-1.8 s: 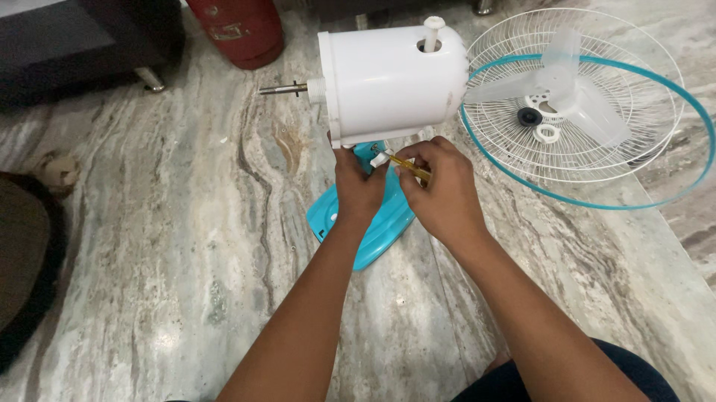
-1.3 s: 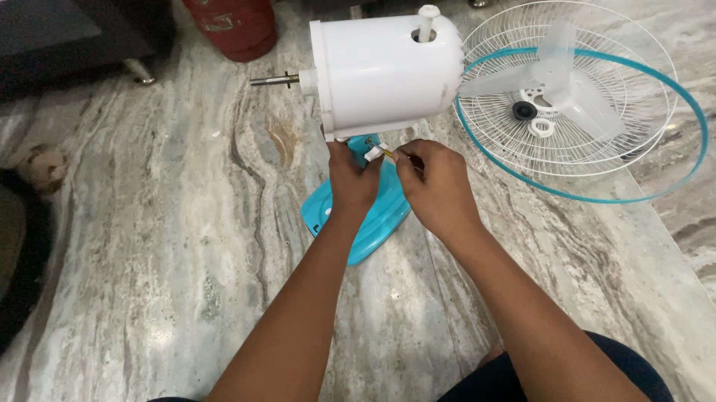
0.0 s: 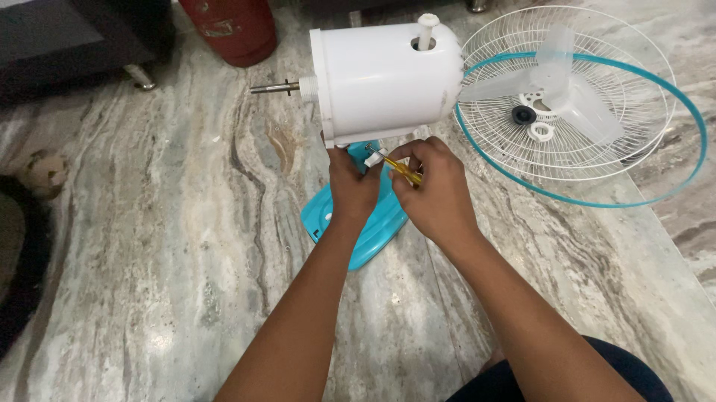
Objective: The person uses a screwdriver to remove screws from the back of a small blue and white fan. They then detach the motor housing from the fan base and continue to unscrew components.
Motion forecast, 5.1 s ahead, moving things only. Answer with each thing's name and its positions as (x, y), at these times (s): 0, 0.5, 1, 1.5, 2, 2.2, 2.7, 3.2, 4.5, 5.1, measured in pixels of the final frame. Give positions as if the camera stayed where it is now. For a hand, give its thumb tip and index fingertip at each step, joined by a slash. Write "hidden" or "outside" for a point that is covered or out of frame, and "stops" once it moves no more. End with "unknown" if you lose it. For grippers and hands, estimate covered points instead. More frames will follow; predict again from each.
right hand: (396, 175)/(396, 158) (396, 168)/(397, 158) (397, 165)/(397, 164) (392, 166)/(397, 166) (395, 174)/(393, 157) (393, 167)/(395, 176) (398, 159)/(399, 168) (397, 169)/(400, 155) (395, 164)/(395, 167) (398, 161)/(397, 165)

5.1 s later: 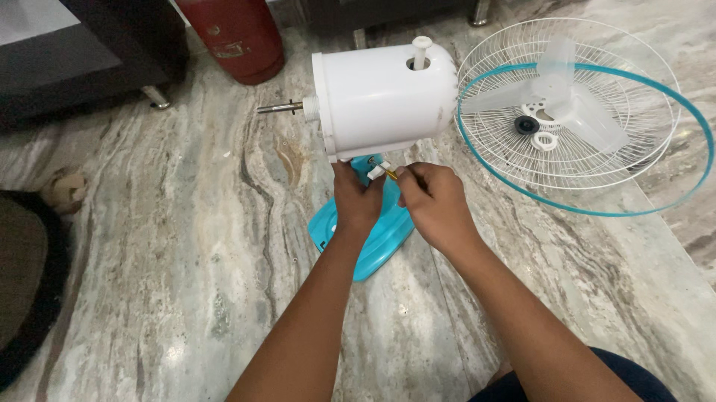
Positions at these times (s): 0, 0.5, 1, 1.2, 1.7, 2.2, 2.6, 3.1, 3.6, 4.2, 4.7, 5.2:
yellow screwdriver: (395, 175) (405, 183) (402, 181) (395, 176) (408, 180) (402, 179) (398, 177) (396, 175) (409, 182) (392, 174) (409, 181) (402, 181)

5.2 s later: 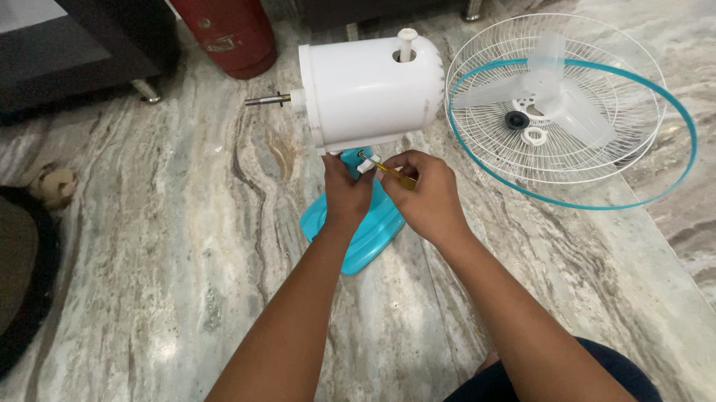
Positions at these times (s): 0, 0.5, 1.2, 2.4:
right hand: (385, 175)/(389, 170) (386, 178)/(390, 166) (398, 167)/(393, 161) (385, 174)/(380, 163)

